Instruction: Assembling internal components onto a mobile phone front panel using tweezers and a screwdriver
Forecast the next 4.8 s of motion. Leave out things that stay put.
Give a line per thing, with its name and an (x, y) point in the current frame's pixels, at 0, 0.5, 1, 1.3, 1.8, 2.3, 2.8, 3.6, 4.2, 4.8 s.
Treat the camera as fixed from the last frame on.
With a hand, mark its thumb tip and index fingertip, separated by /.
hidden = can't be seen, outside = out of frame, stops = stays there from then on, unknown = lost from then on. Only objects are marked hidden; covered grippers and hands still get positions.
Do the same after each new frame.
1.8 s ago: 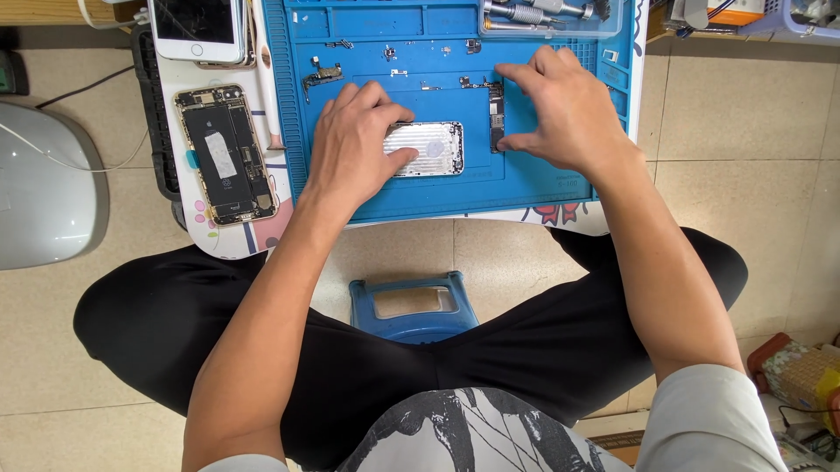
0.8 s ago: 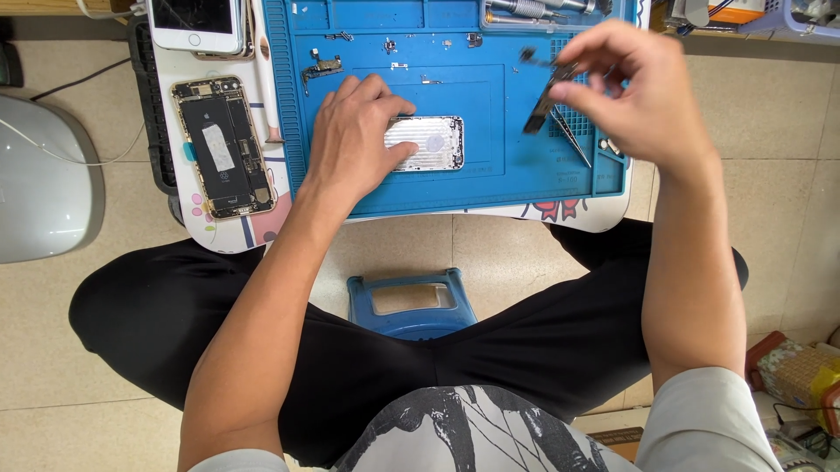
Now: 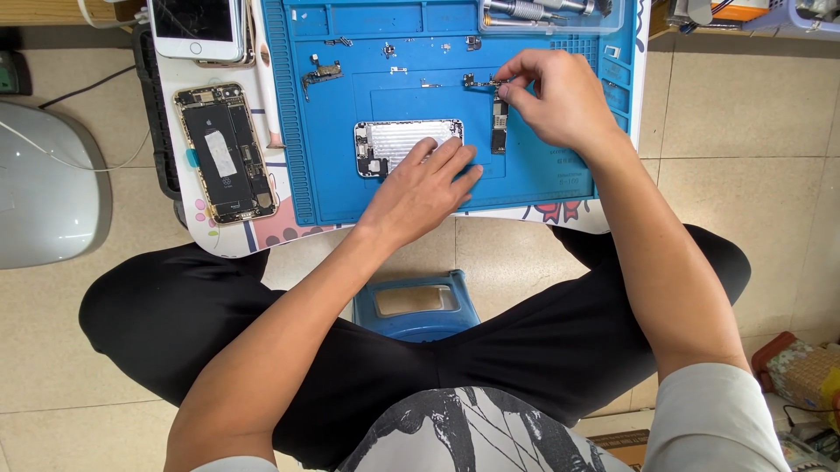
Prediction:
curved metal tweezers: hidden hidden hidden hidden (564, 130) (557, 155) (541, 172) (513, 181) stops
left hand: (467, 181)/(472, 167) (474, 170)/(465, 180) (474, 167)/(469, 181) (473, 167)/(470, 178) (478, 169)/(473, 175) (469, 174)/(462, 182) (451, 187)/(461, 156) (381, 182)/(395, 127) (390, 179)/(393, 122) (389, 181)/(392, 124)
right hand: (506, 88)/(499, 83) (497, 83)/(501, 77) (500, 82)/(501, 78) (529, 62)/(531, 64) (568, 140)/(574, 133) (584, 147)/(562, 129) (514, 175)/(521, 170) (497, 178)/(495, 177) (495, 185)/(496, 178) (492, 187)/(493, 181)

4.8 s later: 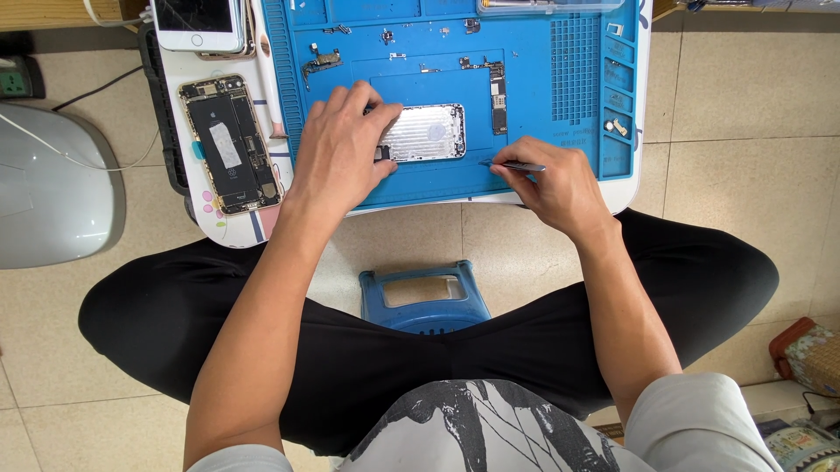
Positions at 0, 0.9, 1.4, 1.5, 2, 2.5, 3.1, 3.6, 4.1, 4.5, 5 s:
silver phone housing: (412, 134) (412, 134) (414, 137) (414, 138) (422, 126) (425, 115) stops
curved metal tweezers: (516, 165) (530, 152) (503, 146) (495, 146) (463, 138) (447, 130) (442, 127) (444, 129) (441, 130) (444, 129) (587, 89)
left hand: (392, 168)/(393, 111) (384, 157)/(379, 101) (380, 164)/(384, 105) (381, 159)/(384, 122) (388, 130)/(390, 129) (379, 133)/(389, 110) (386, 132)/(389, 113) (388, 133)/(389, 112) (387, 132)/(386, 116) (388, 134)/(385, 116) (388, 131)/(392, 106)
right hand: (494, 170)/(496, 164) (504, 155)/(503, 155) (472, 147)/(469, 155) (462, 148)/(459, 156) (438, 137)/(438, 137) (424, 128)/(421, 128) (419, 126)/(418, 131) (420, 126)/(420, 132) (420, 127)/(421, 130) (423, 127)/(423, 131) (570, 89)/(572, 58)

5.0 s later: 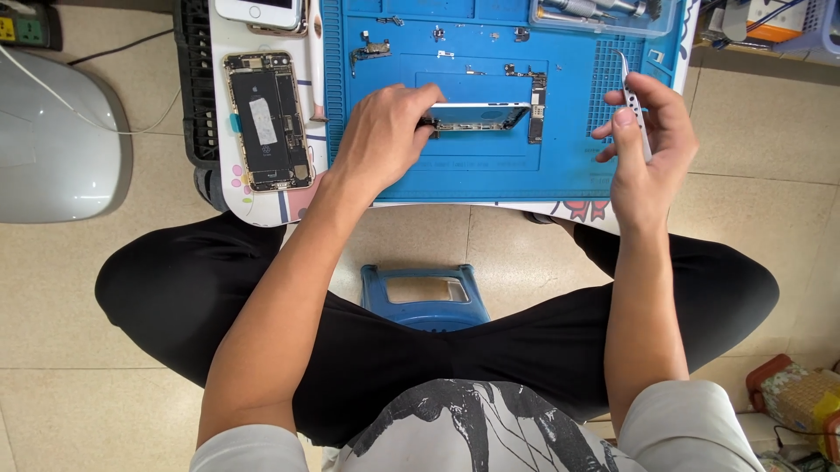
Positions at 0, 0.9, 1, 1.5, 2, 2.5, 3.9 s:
silver phone housing: (471, 117) (471, 117) (471, 117) (471, 116) (470, 117) (467, 116) (451, 116)
curved metal tweezers: (635, 110) (592, 128) stops
silver precision screwdriver: (612, 3) (612, 3) (612, 3) (612, 3) outside (543, 85) (456, 102)
right hand: (623, 108)/(627, 79) (593, 139)/(600, 130) (593, 141)/(598, 133) (641, 9)/(638, 2) outside (558, 54)/(554, 60) (449, 96)/(464, 97)

